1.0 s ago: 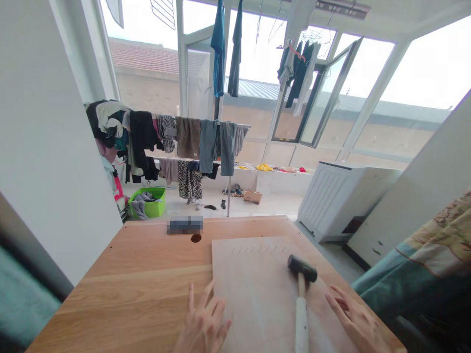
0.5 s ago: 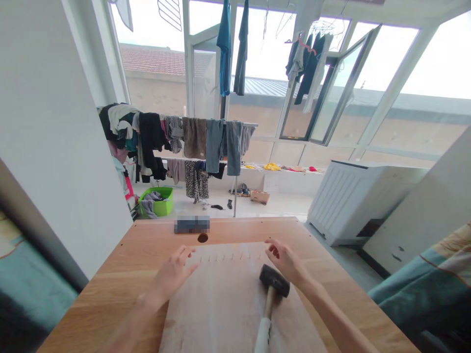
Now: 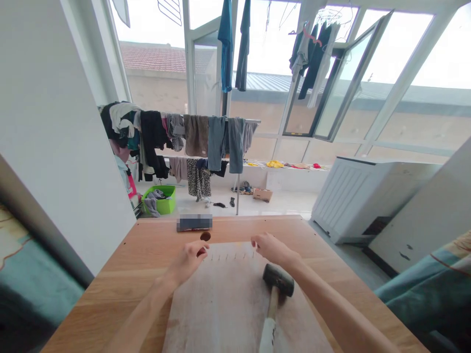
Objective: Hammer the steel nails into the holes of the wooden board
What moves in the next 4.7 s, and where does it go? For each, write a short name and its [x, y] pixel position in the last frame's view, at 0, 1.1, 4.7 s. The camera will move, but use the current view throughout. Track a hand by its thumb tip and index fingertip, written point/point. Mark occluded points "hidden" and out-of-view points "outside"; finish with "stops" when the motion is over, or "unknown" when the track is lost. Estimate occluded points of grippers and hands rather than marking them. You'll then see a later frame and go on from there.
left hand: [205, 255]/[210, 252] [223, 256]/[227, 257] [195, 273]/[200, 274]
right hand: [252, 253]/[252, 249] [233, 257]/[235, 256] unknown

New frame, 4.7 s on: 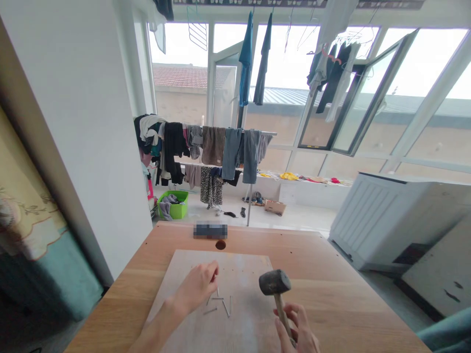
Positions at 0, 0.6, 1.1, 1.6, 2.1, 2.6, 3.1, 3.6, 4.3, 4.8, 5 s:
black rubber mallet: hidden hidden [278, 287] [272, 281] [267, 283] [264, 284] [268, 283] [266, 282] [266, 281] stops
steel nail: [216, 277] [252, 267] [253, 266] [254, 265] [254, 267] stops
steel nail: hidden hidden hidden hidden hidden hidden hidden [239, 291] [240, 256] [244, 264] [244, 265]
left hand: [212, 279]/[218, 281] [248, 273]/[254, 274] [253, 273]/[257, 265] [253, 272]/[256, 266] [252, 272]/[258, 264] [248, 272]/[255, 265] [238, 315]/[242, 290] [237, 283]/[242, 285] [241, 262]/[243, 255] [243, 267]/[244, 266] [242, 268]/[244, 268]

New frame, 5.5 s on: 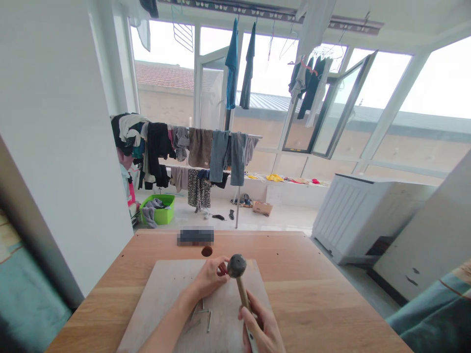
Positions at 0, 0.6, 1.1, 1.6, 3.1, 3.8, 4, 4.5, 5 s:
black rubber mallet: [242, 291] [241, 293] [243, 292] [242, 291] [231, 289] [233, 289] [232, 289] [239, 283] [235, 287]
steel nail: [203, 304] [203, 304] [211, 285] [218, 269] [218, 274] [220, 276] stops
steel nail: [205, 311] [205, 311] [205, 311] [205, 311] [205, 311] [208, 301] [209, 299] [212, 271] [210, 272]
left hand: [226, 278]/[234, 268] [200, 289]/[202, 280] [207, 299]/[218, 289] [216, 271]/[217, 270] [217, 280]/[224, 270] [201, 317]/[204, 314] [203, 306]/[208, 305] [210, 274]/[214, 274] [208, 275]/[213, 273]
right hand: [244, 306]/[239, 290] [244, 308]/[239, 291] [245, 307]/[241, 290] [244, 307]/[240, 291] [233, 304]/[226, 289] [234, 305]/[227, 290] [234, 304]/[229, 289] [241, 298]/[235, 285] [237, 299]/[233, 285]

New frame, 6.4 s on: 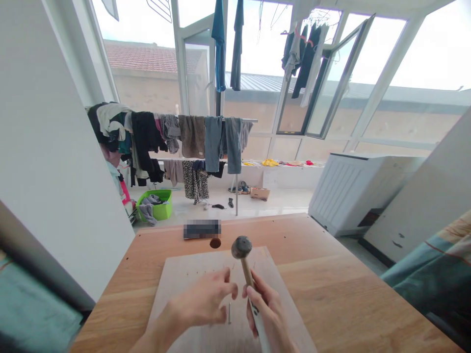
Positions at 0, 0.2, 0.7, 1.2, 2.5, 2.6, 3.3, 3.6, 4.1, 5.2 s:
black rubber mallet: [248, 275] [248, 275] [244, 277] [238, 280] [234, 281] [233, 282] [232, 283] [232, 283] [228, 283] [232, 276]
steel nail: [229, 314] [225, 296] [218, 262] [215, 266] [213, 270] stops
steel nail: [207, 305] [207, 305] [207, 305] [207, 305] hidden hidden [208, 261] [206, 267] [205, 269] [204, 271]
left hand: [222, 309]/[233, 303] [233, 322]/[239, 318] [216, 264]/[219, 262] [212, 267]/[215, 268] [203, 304]/[204, 299] [205, 308]/[205, 304] [204, 266]/[207, 264] [202, 270]/[204, 270] [201, 273]/[208, 263] [214, 312]/[222, 302]
right hand: [248, 284]/[241, 271] [249, 284]/[242, 271] [246, 287]/[239, 271] [240, 291]/[233, 275] [235, 295]/[229, 277] [235, 295]/[229, 277] [234, 297]/[227, 278] [234, 298]/[227, 280] [231, 298]/[224, 280] [232, 286]/[225, 272]

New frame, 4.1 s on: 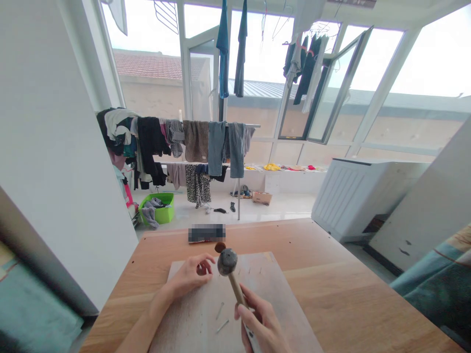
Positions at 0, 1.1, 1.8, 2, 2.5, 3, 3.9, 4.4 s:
black rubber mallet: [236, 288] [240, 281] [232, 286] [228, 287] [217, 294] [236, 282] [233, 285] [207, 291]
steel nail: [219, 311] hidden [202, 275] stops
steel nail: [222, 327] [222, 327] [222, 327] [222, 327] [222, 327] [222, 327] [194, 276] [193, 278]
left hand: [208, 278]/[215, 268] [222, 318]/[230, 308] [202, 276]/[202, 280] [202, 276]/[203, 280] [199, 279]/[205, 275] [215, 307]/[220, 306] [193, 278]/[195, 280] [193, 278]/[196, 274]
right hand: [241, 303]/[232, 285] [242, 290]/[233, 277] [232, 298]/[226, 283] [228, 300]/[220, 283] [218, 309]/[211, 291] [236, 296]/[229, 279] [234, 301]/[228, 283] [203, 306]/[200, 286]

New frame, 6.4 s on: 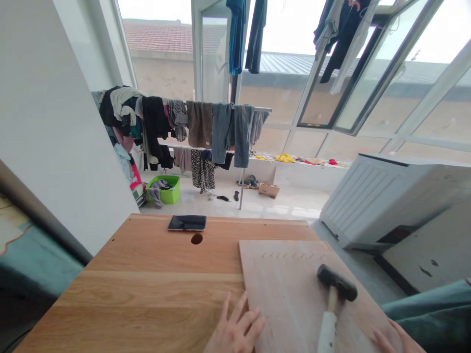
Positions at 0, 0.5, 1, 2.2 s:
wooden board: [305, 299] [251, 302] [220, 291] [214, 282]
black rubber mallet: [333, 302] [333, 302] [243, 305] [260, 306]
left hand: [259, 340]/[263, 319] [195, 334]/[197, 311] unknown

